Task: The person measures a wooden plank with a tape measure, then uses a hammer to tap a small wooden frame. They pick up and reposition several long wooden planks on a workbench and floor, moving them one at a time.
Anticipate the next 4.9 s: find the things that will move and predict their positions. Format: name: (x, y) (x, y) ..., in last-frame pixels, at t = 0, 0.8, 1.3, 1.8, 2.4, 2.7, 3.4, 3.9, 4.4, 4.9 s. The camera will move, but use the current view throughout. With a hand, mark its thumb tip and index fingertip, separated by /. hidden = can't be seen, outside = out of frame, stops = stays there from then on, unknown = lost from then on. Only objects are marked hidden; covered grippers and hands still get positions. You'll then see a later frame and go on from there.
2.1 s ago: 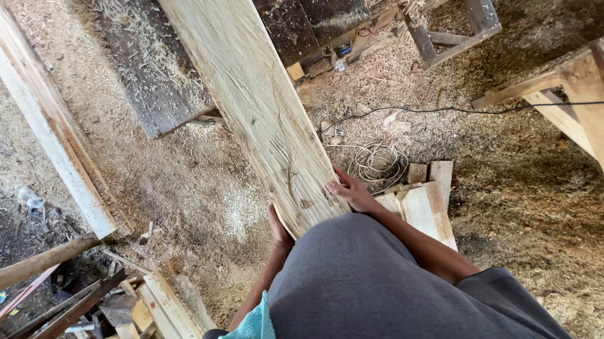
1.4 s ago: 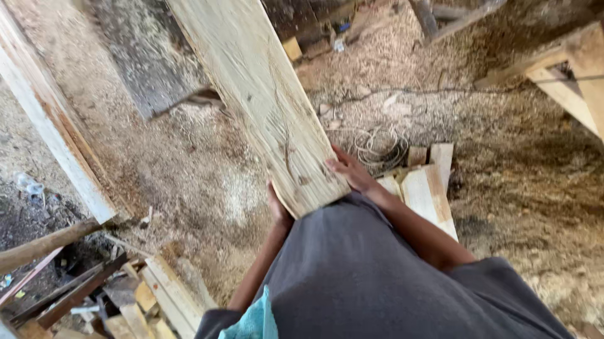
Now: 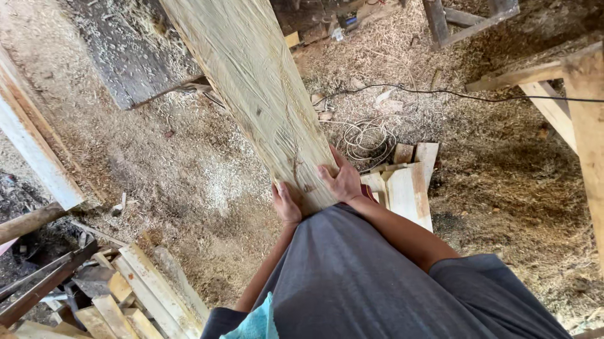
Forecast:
long wide pale wooden plank: (255, 92) (250, 82) (252, 85) (257, 90) (253, 83) (254, 86) (247, 78) (247, 71) (239, 61) (240, 71)
left hand: (281, 189)/(275, 180) (278, 186)/(279, 177) (273, 186)/(276, 179) (267, 189)/(274, 185) (261, 192)/(269, 181) (260, 190)/(274, 180) (257, 185)/(270, 175) (257, 181)/(269, 172) (258, 179)/(272, 166) (257, 184)/(271, 172)
right hand: (319, 172)/(334, 148) (320, 169)/(327, 155) (317, 169)/(335, 148) (318, 173)/(336, 151) (331, 177)/(334, 154) (330, 175)/(335, 151) (331, 168)/(330, 145) (329, 163)/(331, 142) (329, 163)/(331, 140) (324, 166)/(327, 144)

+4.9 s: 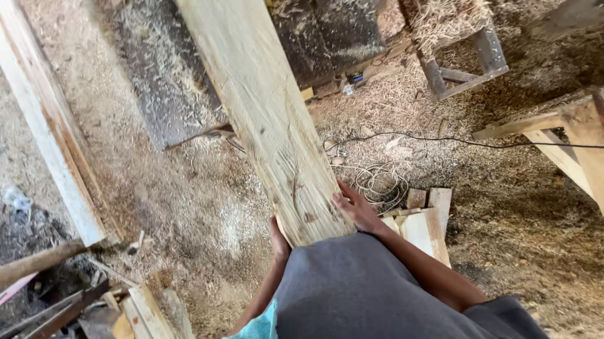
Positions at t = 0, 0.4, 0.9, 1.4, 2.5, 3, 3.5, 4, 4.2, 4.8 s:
long wide pale wooden plank: (262, 108) (261, 94) (260, 89) (257, 83) (253, 45) (249, 32) (248, 24) (249, 26) (249, 29) (250, 54)
left hand: (271, 212)/(284, 201) (266, 200)/(279, 191) (264, 196)/(275, 190) (262, 191)/(276, 186) (260, 171)/(271, 170) (254, 158)/(271, 156) (252, 150)/(270, 149) (253, 146)/(275, 142) (250, 142)/(274, 137) (251, 150)/(270, 146)
right hand: (335, 193)/(338, 174) (332, 177)/(336, 161) (331, 172)/(335, 156) (328, 162)/(334, 148) (324, 144)/(334, 137) (319, 131)/(327, 129) (318, 123)/(331, 120) (323, 119)/(329, 120) (326, 115)/(323, 120) (318, 124)/(310, 125)

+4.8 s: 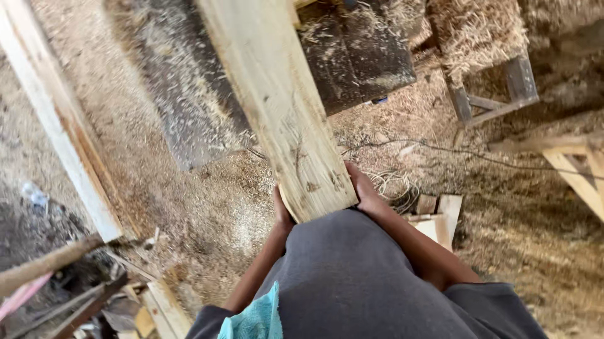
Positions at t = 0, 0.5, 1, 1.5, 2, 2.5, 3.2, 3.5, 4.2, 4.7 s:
long wide pale wooden plank: (276, 94) (262, 75) (243, 27) (235, 5) (251, 47) (245, 35) (234, 8) (233, 3) outside outside
left hand: (275, 186)/(292, 179) (265, 181)/(282, 176) (265, 172)/(277, 167) (260, 156)/(272, 152) (256, 156)/(277, 152) (254, 141)/(277, 136) (251, 133)/(275, 130) (247, 124)/(270, 124) (264, 190)/(274, 190) (252, 305)/(264, 317)
right hand: (343, 167)/(334, 165) (341, 153)/(330, 159) (337, 143)/(327, 154) (332, 127)/(321, 138) (330, 127)/(322, 130) (325, 118)/(318, 120) (326, 105)/(316, 117) (327, 102)/(321, 116) (333, 168)/(337, 170) (253, 198)/(260, 182)

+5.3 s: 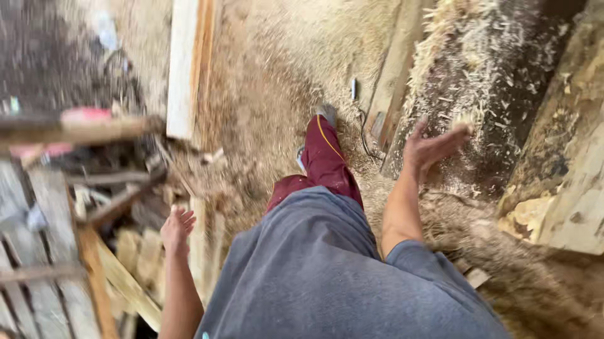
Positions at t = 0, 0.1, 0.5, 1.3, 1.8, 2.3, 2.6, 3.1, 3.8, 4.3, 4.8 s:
long wide pale wooden plank: (580, 198) (580, 198) (580, 198) (580, 198) (580, 198) (580, 198) (580, 198) (580, 198) (580, 198) outside outside
heap of wood shavings: (462, 108) (464, 82) outside outside outside outside hidden hidden hidden hidden hidden
left hand: (179, 202)/(191, 204) (174, 169)/(185, 175) (219, 58)/(219, 79) outside outside outside outside outside outside outside outside
right hand: (427, 112)/(471, 122) (418, 88)/(465, 96) outside outside outside outside outside outside outside outside outside

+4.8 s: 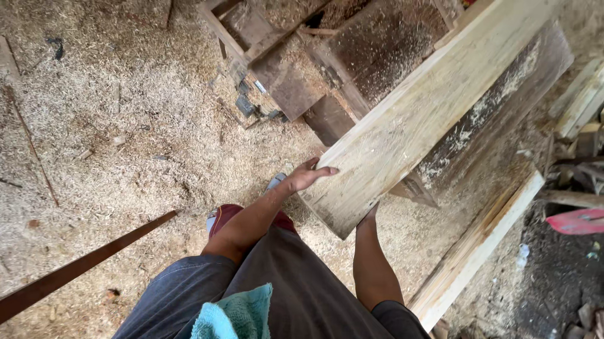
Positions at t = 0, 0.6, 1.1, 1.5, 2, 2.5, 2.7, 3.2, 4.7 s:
long wide pale wooden plank: (439, 99) (444, 97) (428, 110) (432, 108) (432, 111) (424, 112) (410, 128) (409, 131) (404, 127)
left hand: (336, 169)/(317, 155) (329, 162)/(322, 158) (333, 149)/(323, 163) (330, 150)/(321, 164) (329, 151)/(319, 163) (325, 155)/(318, 172) (325, 153)/(320, 171) (320, 157)/(313, 175) (315, 192)/(302, 170)
right hand: (381, 178)/(362, 166) (380, 181)/(361, 169) (380, 186)/(362, 173) (378, 190)/(360, 177) (377, 191)/(360, 178) (381, 198)/(364, 182) (376, 197)/(362, 185) (368, 201)/(364, 190) (357, 210)/(354, 196)

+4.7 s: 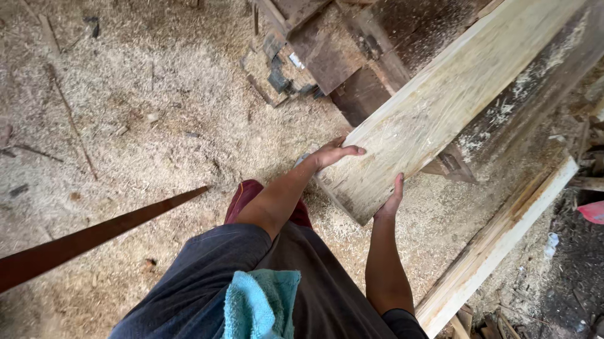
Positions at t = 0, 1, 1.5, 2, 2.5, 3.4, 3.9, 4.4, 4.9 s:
long wide pale wooden plank: (448, 94) (444, 111) (442, 105) (432, 119) (435, 109) (438, 105) (436, 112) (441, 98) (437, 115)
left hand: (362, 155)/(343, 140) (358, 160)/(339, 142) (354, 160)/(336, 143) (359, 160)/(346, 148) (349, 164)/(341, 152) (348, 158)/(331, 143) (350, 134)/(339, 153) (354, 121)/(351, 140) (345, 140)/(332, 159)
right hand: (401, 177)/(394, 166) (399, 181)/(391, 169) (392, 181)/(377, 177) (396, 180)/(382, 176) (390, 185)/(381, 179) (384, 183)/(378, 182) (407, 179)/(387, 170) (406, 169)/(388, 156) (397, 178)/(380, 166)

